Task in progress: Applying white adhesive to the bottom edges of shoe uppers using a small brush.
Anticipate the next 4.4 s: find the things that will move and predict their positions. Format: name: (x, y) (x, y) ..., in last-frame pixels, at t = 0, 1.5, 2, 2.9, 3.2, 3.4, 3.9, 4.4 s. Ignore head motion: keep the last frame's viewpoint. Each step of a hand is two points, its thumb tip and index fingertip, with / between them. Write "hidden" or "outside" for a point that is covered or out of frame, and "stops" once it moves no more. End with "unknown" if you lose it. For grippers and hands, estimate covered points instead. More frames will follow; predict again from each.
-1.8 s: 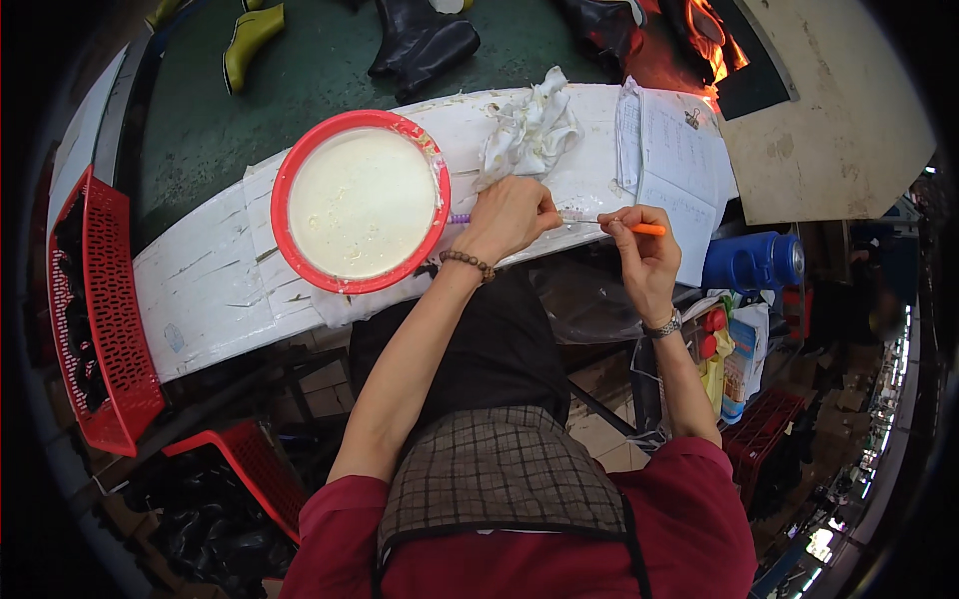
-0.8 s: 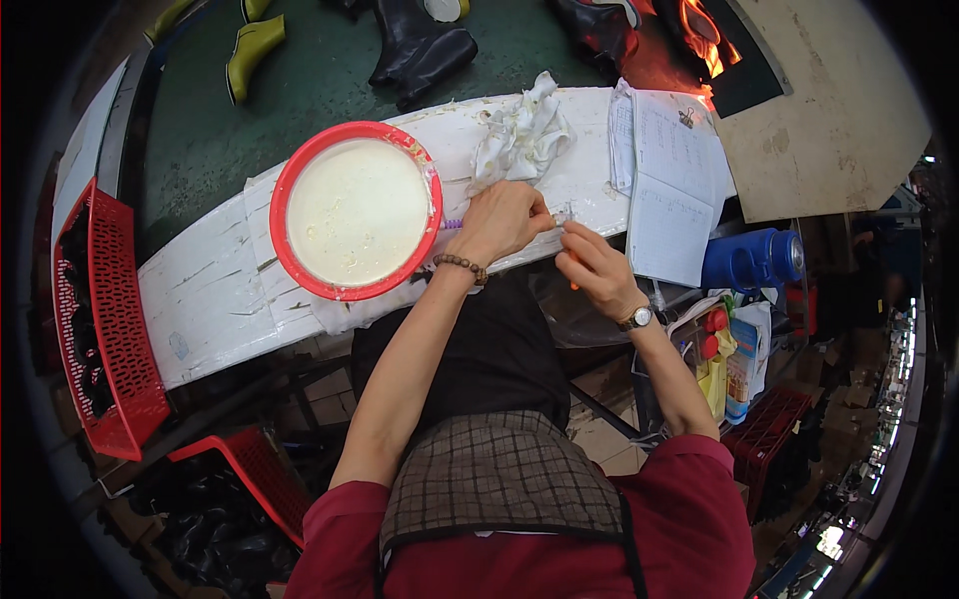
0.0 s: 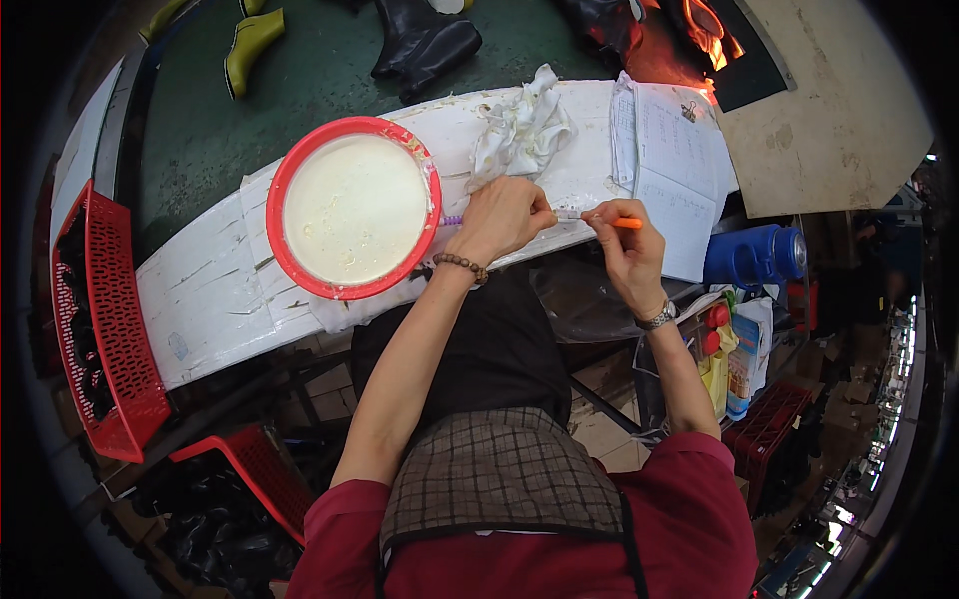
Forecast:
orange-handled awl: (613, 220) (603, 210) (584, 208) (608, 227) (627, 207) (642, 203) (618, 214) (608, 220)
right hand: (598, 220)/(602, 216) (589, 214)/(592, 206) (574, 218)/(576, 209) (587, 221)/(590, 212) (610, 197)/(612, 208) (648, 189)/(629, 202) (603, 213)/(610, 204) (594, 218)/(602, 208)

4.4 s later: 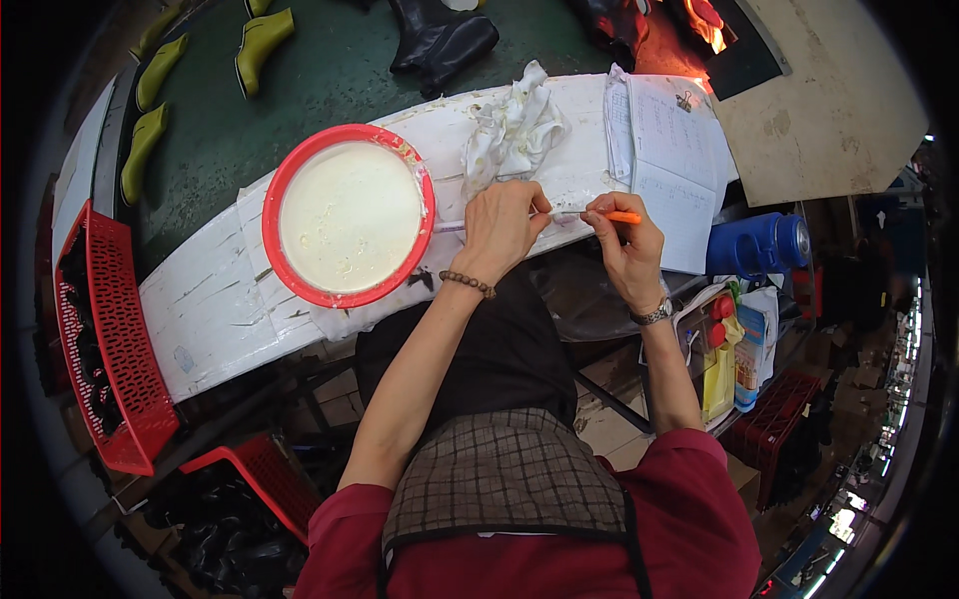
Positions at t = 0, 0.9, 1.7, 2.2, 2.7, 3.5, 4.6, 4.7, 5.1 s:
orange-handled awl: (607, 216) (585, 168) (619, 200) (600, 185) (615, 202) (610, 210) (570, 211) (575, 215) (617, 224)
right hand: (592, 214)/(600, 204) (571, 175)/(579, 170) (600, 201)/(613, 189) (583, 193)/(596, 183) (595, 202)/(606, 195) (590, 207)/(603, 199) (567, 215)/(574, 205) (572, 221)/(579, 212) (597, 211)/(596, 222)

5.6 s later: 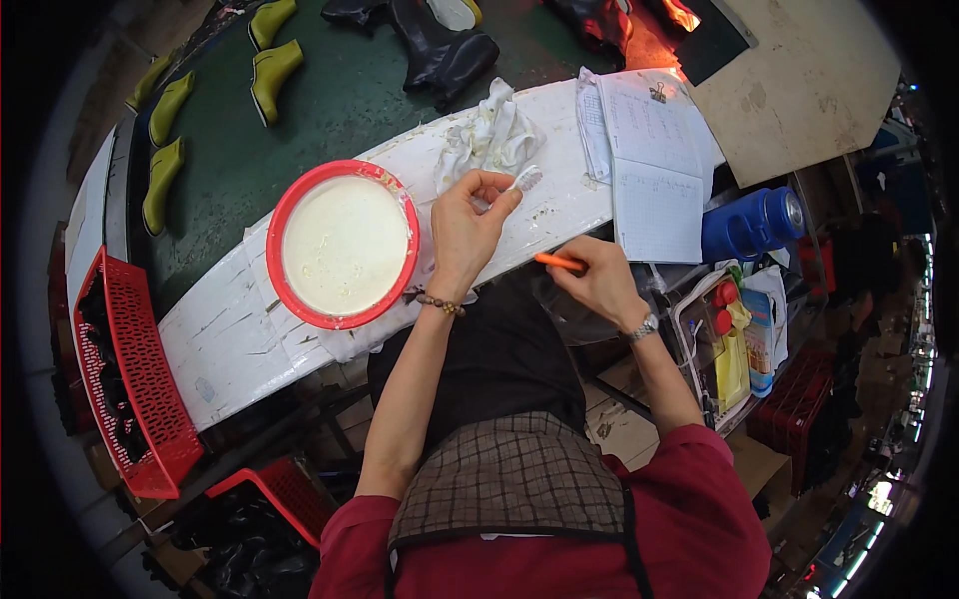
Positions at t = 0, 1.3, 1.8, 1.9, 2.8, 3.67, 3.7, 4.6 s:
purple and white toothbrush: (491, 208) (489, 235) (488, 236) (488, 236) (512, 231) (488, 227) stops
orange-handled awl: (572, 265) (566, 222) (557, 217) (566, 226) (616, 229) (583, 198) (581, 199) (568, 182)
left hand: (514, 192)/(506, 183) (527, 221)/(521, 211) (527, 220)/(518, 208) (528, 218)/(520, 208) (546, 220)/(545, 191) (518, 225)/(519, 209) stops
right hand: (559, 255)/(562, 247) (549, 218)/(557, 212) (546, 218)/(557, 213) (556, 227)/(562, 225) (592, 215)/(590, 223) (568, 201)/(572, 193) (565, 203)/(570, 195) (550, 189)/(558, 180)

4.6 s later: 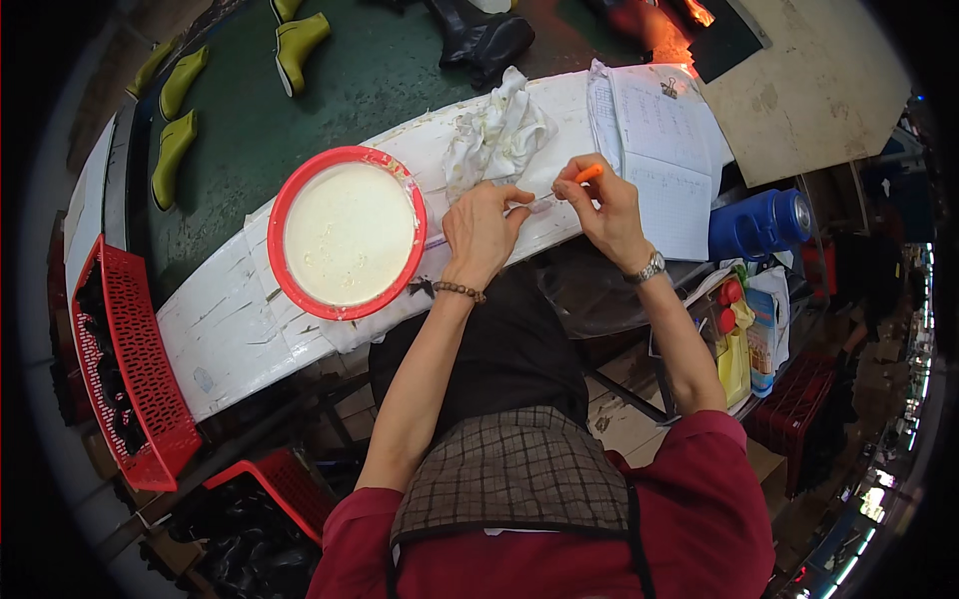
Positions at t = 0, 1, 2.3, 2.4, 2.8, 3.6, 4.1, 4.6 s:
orange-handled awl: (578, 178) (593, 159) (579, 179) (578, 179) (585, 159) (574, 172) stops
right hand: (560, 185)/(568, 176) (578, 160)/(580, 159) (562, 181)/(567, 175) (558, 182)/(565, 175) (569, 160)/(569, 162) (557, 176)/(563, 174) (563, 174)/(568, 169) (565, 173)/(569, 168)

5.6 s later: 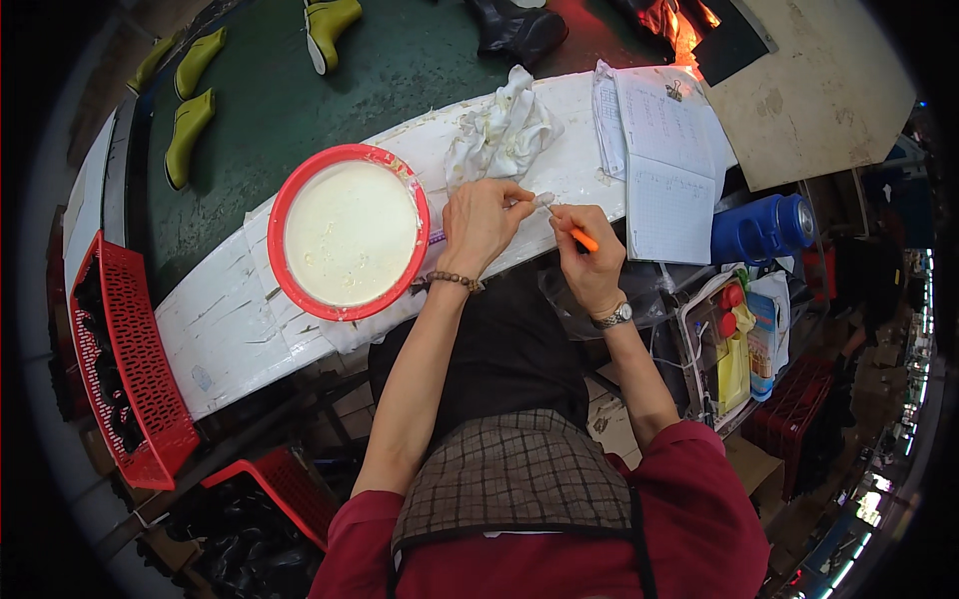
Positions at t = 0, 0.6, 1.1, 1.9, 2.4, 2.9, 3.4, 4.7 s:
orange-handled awl: (575, 234) (585, 226) (578, 236) (599, 196) (569, 198) (548, 200) (639, 182) (634, 208)
right hand: (559, 227)/(563, 218) (578, 213)/(572, 201) (559, 227)/(562, 224) (589, 195)/(582, 186) (553, 198)/(557, 188) (547, 203)/(550, 195) (619, 181)/(609, 204) (609, 205)/(604, 230)

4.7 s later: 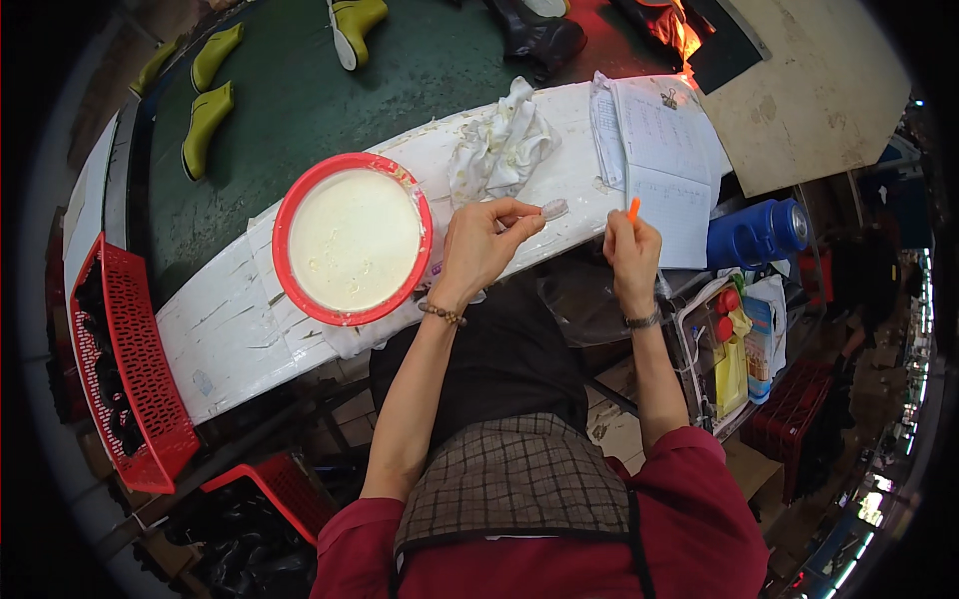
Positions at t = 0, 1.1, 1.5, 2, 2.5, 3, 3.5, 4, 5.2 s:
purple and white toothbrush: (503, 232) (487, 240) (488, 240) (487, 238) (486, 243) (485, 245) (495, 241) stops
orange-handled awl: (632, 216) (629, 218) (592, 212) (558, 248) (573, 219) (559, 213) (661, 174) (602, 202) (531, 242)
left hand: (539, 224)/(534, 217) (526, 222)/(512, 222) (528, 223)/(514, 224) (528, 222)/(514, 223) (530, 224)/(515, 225) (529, 226)/(518, 224) stops
right hand: (608, 213)/(603, 237) (617, 212)/(613, 212) (576, 212)/(581, 206) (557, 237)/(552, 236) (557, 217)/(554, 210) (548, 220)/(558, 213) (651, 173)/(653, 173) (610, 185)/(591, 193) (517, 244)/(522, 229)

